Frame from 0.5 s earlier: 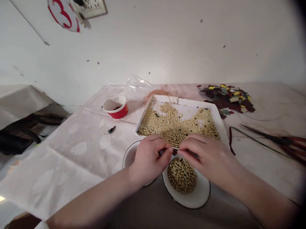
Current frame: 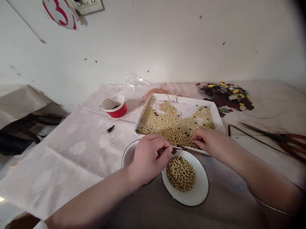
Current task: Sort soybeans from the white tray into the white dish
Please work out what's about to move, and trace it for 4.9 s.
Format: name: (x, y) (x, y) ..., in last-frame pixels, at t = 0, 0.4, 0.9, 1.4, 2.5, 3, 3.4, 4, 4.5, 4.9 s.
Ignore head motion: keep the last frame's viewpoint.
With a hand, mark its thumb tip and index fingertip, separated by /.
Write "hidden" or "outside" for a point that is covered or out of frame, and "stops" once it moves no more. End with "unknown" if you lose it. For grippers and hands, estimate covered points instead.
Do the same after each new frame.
right hand: (196, 141)/(196, 144) (182, 147)/(183, 152) (177, 153)/(175, 151) (178, 154)/(178, 156) (195, 138)/(196, 142) (175, 152)/(178, 158) (177, 152)/(178, 156) (193, 137)/(193, 137) (197, 138)/(197, 142) (179, 153)/(181, 158)

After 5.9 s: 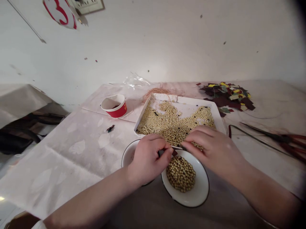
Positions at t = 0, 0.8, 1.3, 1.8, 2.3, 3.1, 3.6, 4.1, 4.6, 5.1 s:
right hand: (185, 142)/(187, 145) (196, 140)/(195, 141) (195, 138)/(195, 139) (199, 142)/(199, 144) (185, 150)/(186, 154) (176, 155)/(178, 160) (187, 141)/(186, 143) (198, 140)/(198, 144) (198, 140)/(198, 144) (195, 140)/(196, 142)

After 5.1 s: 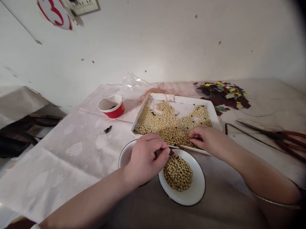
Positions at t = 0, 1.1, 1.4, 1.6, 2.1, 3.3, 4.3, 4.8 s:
right hand: (192, 139)/(193, 141) (193, 139)/(195, 142) (176, 155)/(176, 159) (174, 152)/(176, 155) (173, 155)/(176, 159) (195, 137)/(196, 140) (173, 156)/(179, 162) (172, 153)/(174, 157)

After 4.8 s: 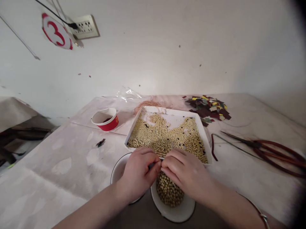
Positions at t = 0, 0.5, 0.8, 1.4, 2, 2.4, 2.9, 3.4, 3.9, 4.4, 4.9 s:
left hand: (160, 163)/(158, 170) (160, 159)/(158, 168) (160, 161)/(159, 169) (159, 164)/(159, 169) (161, 169)/(161, 172) (161, 170)/(161, 172) (160, 170)/(160, 172) (162, 172)/(162, 174) (159, 167)/(159, 170) stops
right hand: (164, 167)/(166, 171) (163, 167)/(167, 168) (178, 144)/(182, 130) (169, 148)/(168, 130) (166, 130)/(170, 118) (143, 133)/(147, 120) (143, 144)/(140, 131) (172, 133)/(172, 122) (141, 135)/(142, 124) (160, 140)/(156, 129) (181, 144)/(177, 134)

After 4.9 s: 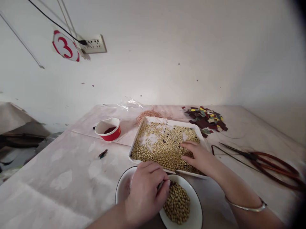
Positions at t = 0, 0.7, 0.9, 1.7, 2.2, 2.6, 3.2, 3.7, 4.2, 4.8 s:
small handful of soybeans: hidden hidden (191, 150) (187, 151) (175, 165) (180, 164) hidden hidden hidden hidden
left hand: (167, 180)/(167, 185) (170, 183)/(170, 189) (170, 183)/(170, 189) (168, 180)/(167, 187) (166, 158)/(168, 158) (182, 173)/(183, 169) (199, 205)/(191, 167) (204, 208)/(195, 172) (183, 176)/(185, 177) (174, 178)/(180, 167)
right hand: (184, 155)/(180, 145) (183, 157)/(183, 158) (187, 143)/(188, 142) (198, 139)/(183, 140) (188, 149)/(172, 148) (188, 149)/(174, 148) (193, 147)/(171, 146) (190, 146)/(175, 149) (183, 152)/(170, 153) (189, 149)/(176, 149)

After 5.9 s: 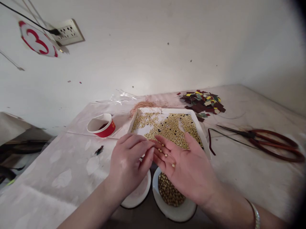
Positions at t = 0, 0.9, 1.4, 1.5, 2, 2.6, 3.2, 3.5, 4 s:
small dark brown sandpaper piece: (155, 148) (143, 138) (148, 140) (148, 140) (152, 143) (154, 147) (156, 149) (156, 149) (160, 152)
small handful of soybeans: (165, 155) (173, 163) hidden hidden hidden hidden hidden hidden hidden
left hand: (152, 148)/(156, 147) (141, 143)/(144, 138) (146, 145)/(150, 141) (147, 145)/(150, 142) (150, 146)/(153, 144) (153, 149)/(155, 149) (154, 150)/(153, 156) (154, 150)/(154, 155) (159, 152)/(155, 162)
right hand: (181, 134)/(161, 135) (175, 141)/(153, 163) (167, 162)/(153, 149) (171, 171)/(149, 157) (174, 176)/(149, 180) (179, 147)/(177, 147) (177, 147)/(176, 149) (175, 146)/(174, 150) (163, 152)/(166, 156)

